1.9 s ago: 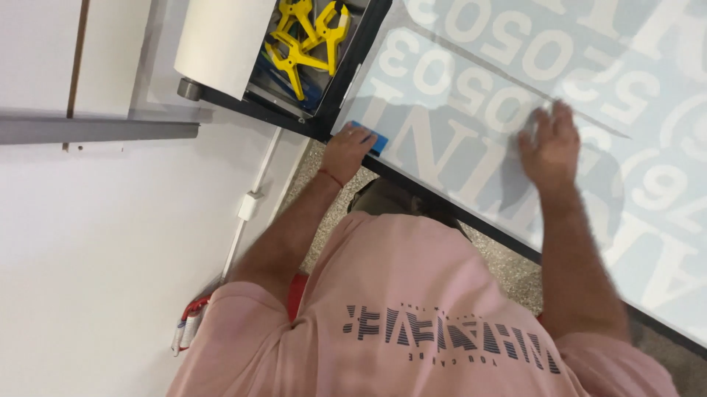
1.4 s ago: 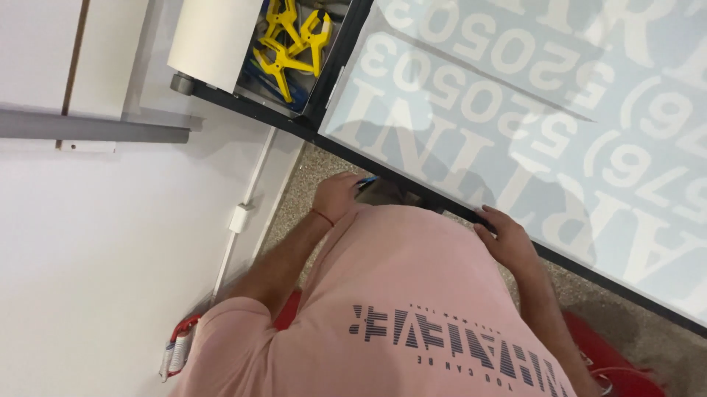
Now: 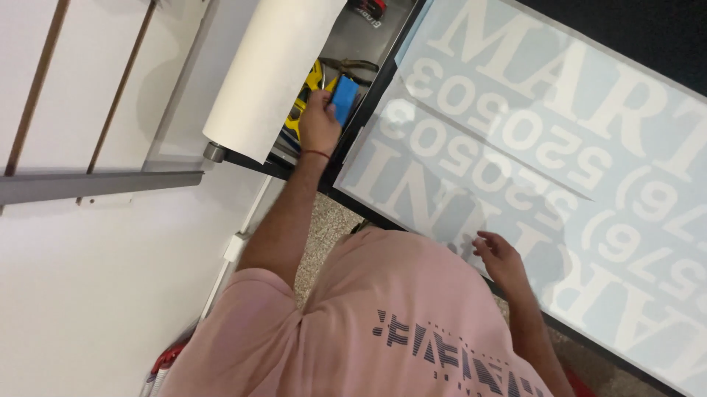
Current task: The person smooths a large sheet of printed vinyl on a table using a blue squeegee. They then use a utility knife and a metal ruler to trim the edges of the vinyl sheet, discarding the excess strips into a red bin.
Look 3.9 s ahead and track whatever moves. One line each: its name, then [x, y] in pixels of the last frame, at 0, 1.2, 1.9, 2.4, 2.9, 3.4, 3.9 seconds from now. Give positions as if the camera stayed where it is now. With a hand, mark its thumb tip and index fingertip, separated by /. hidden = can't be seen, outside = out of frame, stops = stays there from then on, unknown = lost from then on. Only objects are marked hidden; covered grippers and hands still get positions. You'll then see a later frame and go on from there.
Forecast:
left hand: [335, 103]/[333, 97] [500, 273]/[509, 253] [544, 294]/[553, 277] [589, 319]/[552, 281] [437, 218]/[424, 201] [397, 157]/[388, 143] [527, 94]/[531, 68]
right hand: [478, 240]/[479, 233] [572, 388]/[575, 377] outside outside outside [581, 256]/[655, 230] [575, 227]/[611, 204]

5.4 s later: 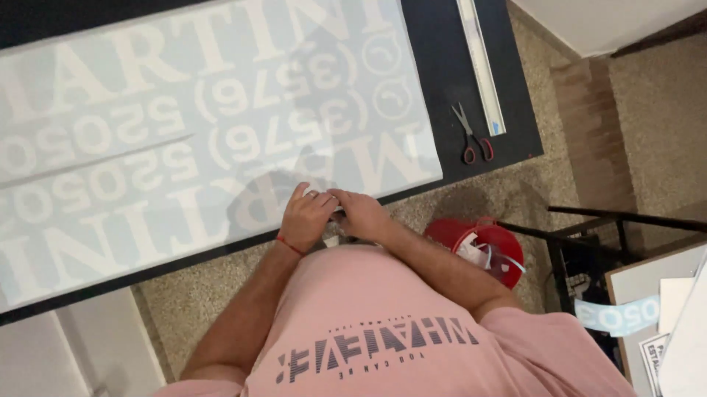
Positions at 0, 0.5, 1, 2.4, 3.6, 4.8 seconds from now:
grey utility knife: [337, 213] [495, 133] [507, 71] [447, 179] stops
long metal ruler: [478, 55] [478, 55] [486, 30] [393, 68] [402, 77] [402, 78]
left hand: [331, 197]/[330, 199] [334, 211]/[330, 195] [372, 206]/[367, 195] [367, 19]/outside stops
right hand: [337, 214]/[331, 187] [473, 143]/[486, 149] [486, 103]/[508, 94] [434, 177]/[441, 187] [435, 172]/[445, 184] [434, 174]/[447, 186]

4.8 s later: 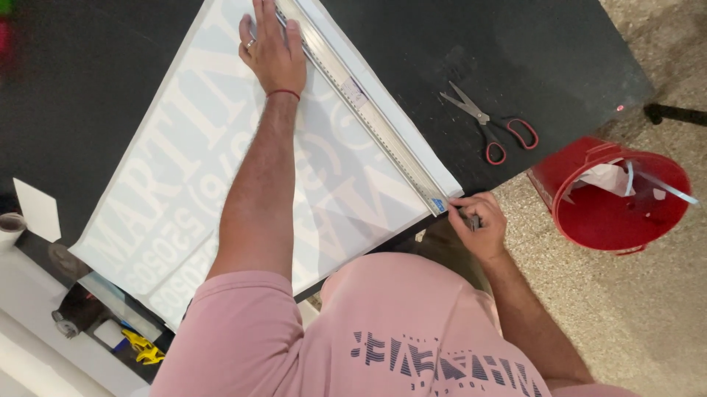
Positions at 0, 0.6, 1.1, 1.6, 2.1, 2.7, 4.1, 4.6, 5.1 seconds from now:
grey utility knife: [471, 219] [474, 223] [476, 221] [474, 217] [476, 216] outside [411, 123] [558, 292] [548, 277]
long metal ruler: [356, 96] [359, 97] [352, 91] [349, 88] [352, 93] [329, 82] [345, 100] [359, 101] [352, 98]
left hand: [288, 24]/outside [291, 23]/[270, 5] [293, 24]/outside [300, 26]/outside [301, 25]/outside [350, 64]/[286, 5] [376, 104]/[317, 32] [370, 96]/[353, 35] [453, 160]/[448, 158]
right hand: [449, 207]/[469, 223] [452, 208]/[473, 222] [453, 206]/[473, 223] [452, 204]/[473, 223] [454, 204]/[474, 220] [334, 20]/[331, 0] [425, 141]/[420, 120] [565, 313]/[564, 299] [556, 295]/[555, 278]

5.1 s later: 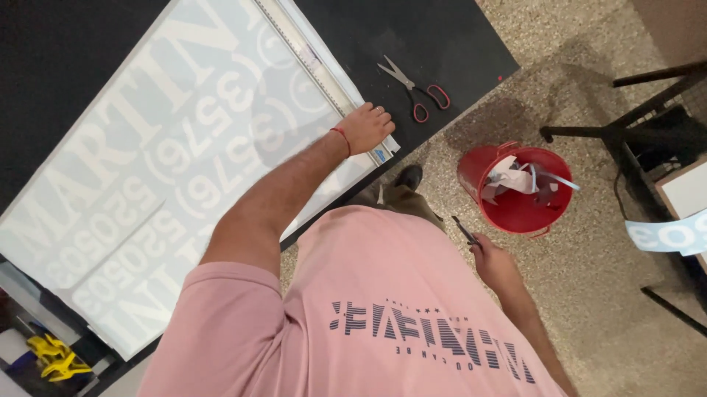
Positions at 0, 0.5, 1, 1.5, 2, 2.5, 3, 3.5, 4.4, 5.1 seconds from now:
grey utility knife: [468, 235] [466, 224] [460, 209] [460, 186] [429, 153] [408, 150] [375, 105] outside [394, 140] [382, 110]
long metal ruler: [312, 61] [312, 61] [312, 61] [312, 61] [312, 61] [312, 61] [312, 61] [293, 62] stops
white transfer tape strip: [326, 58] [326, 58] [326, 63] [322, 60] [326, 64] [109, 43] [57, 129] [237, 107] [232, 103] [226, 102]
left hand: [389, 132]/[384, 130] [390, 135]/[385, 136] [388, 135]/[383, 134] [383, 136]/[387, 127] [387, 126]/[386, 125] [89, 49]/[88, 42] [77, 124]/[49, 127] [320, 90]/[285, 36] [321, 96]/[284, 44] [330, 101]/[286, 43]
right hand: [475, 248]/[474, 237] [472, 236]/[470, 223] [467, 223]/[466, 210] [466, 199]/[464, 184] [431, 162]/[427, 145] [410, 161]/[411, 150] [379, 119]/[378, 101] outside [383, 157]/[389, 155] [377, 130]/[386, 133]

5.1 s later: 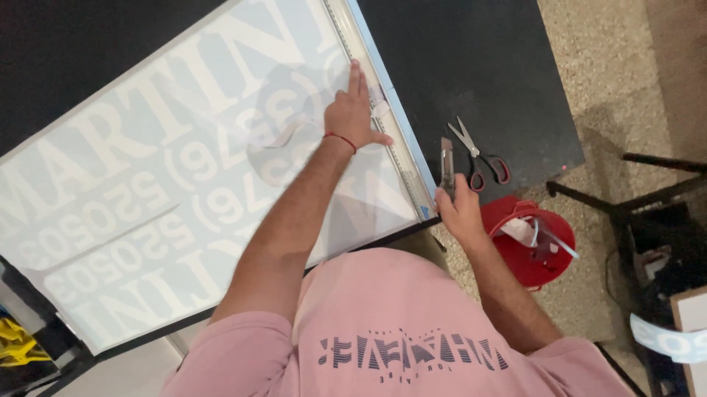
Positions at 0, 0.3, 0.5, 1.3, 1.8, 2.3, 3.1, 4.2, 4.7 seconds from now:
grey utility knife: [447, 169] outside outside [389, 92] [483, 300] [477, 280] [512, 227] [486, 148] [486, 148]
long metal ruler: [379, 107] [367, 93] [368, 92] [366, 89] [377, 99] stops
white transfer tape strip: [289, 132] [310, 155] [314, 157] [309, 148] [300, 136] [313, 126] [286, 114] [436, 205] [431, 276]
light blue vinyl backing strip: [394, 104] [394, 104] [394, 104] [394, 104] [394, 104] [410, 121] [380, 14] [431, 330] [460, 354]
left hand: [394, 146]/[362, 73] [387, 148]/[357, 69] [388, 146]/[358, 73] [387, 146]/[358, 73] [394, 141]/[366, 71] [416, 134]/[410, 129] [385, 24]/[378, 22] [458, 340]/[438, 309] [472, 352]/[469, 367]
right hand: [437, 189]/[444, 193] [369, 29]/outside outside [399, 116]/[391, 96] [485, 309]/[480, 302] [486, 304]/[481, 280] [511, 248]/[520, 226] [489, 316]/[473, 328] [461, 355]/[453, 345]

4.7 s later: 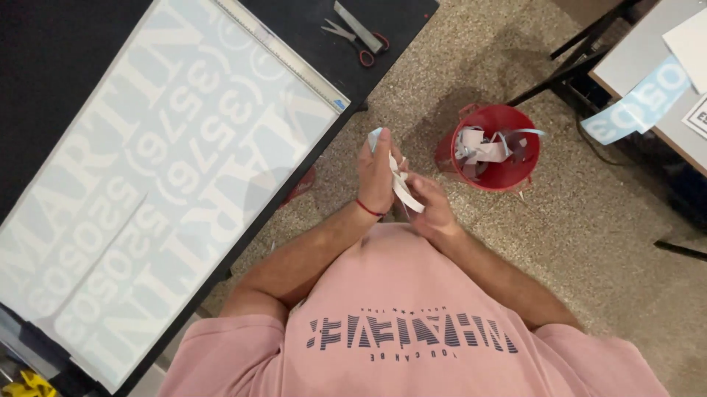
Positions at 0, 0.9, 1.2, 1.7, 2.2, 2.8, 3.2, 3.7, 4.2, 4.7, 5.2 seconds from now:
grey utility knife: [358, 28] [358, 28] [358, 28] [358, 28] [358, 28] [370, 8] outside outside outside outside outside
white transfer tape strip: [404, 191] [519, 172] [505, 187] [510, 181] [482, 145] [482, 145] [482, 145] [482, 145] hidden hidden hidden
light blue vinyl backing strip: [381, 146] [608, 202] [599, 179] [549, 177] [541, 125] [541, 125] hidden hidden hidden hidden hidden
left hand: [382, 129]/[395, 154] [618, 171]/[634, 147] [600, 151]/[606, 135] [547, 162]/[541, 154] [492, 123]/[478, 118] [380, 26]/[373, 35] [690, 245]/outside outside outside outside outside
right hand: [409, 178]/[401, 177] [653, 150]/[583, 150] [610, 159]/[559, 180] [563, 154]/[558, 151] [548, 153]/[541, 160] [547, 246]/[539, 244] outside outside outside outside outside

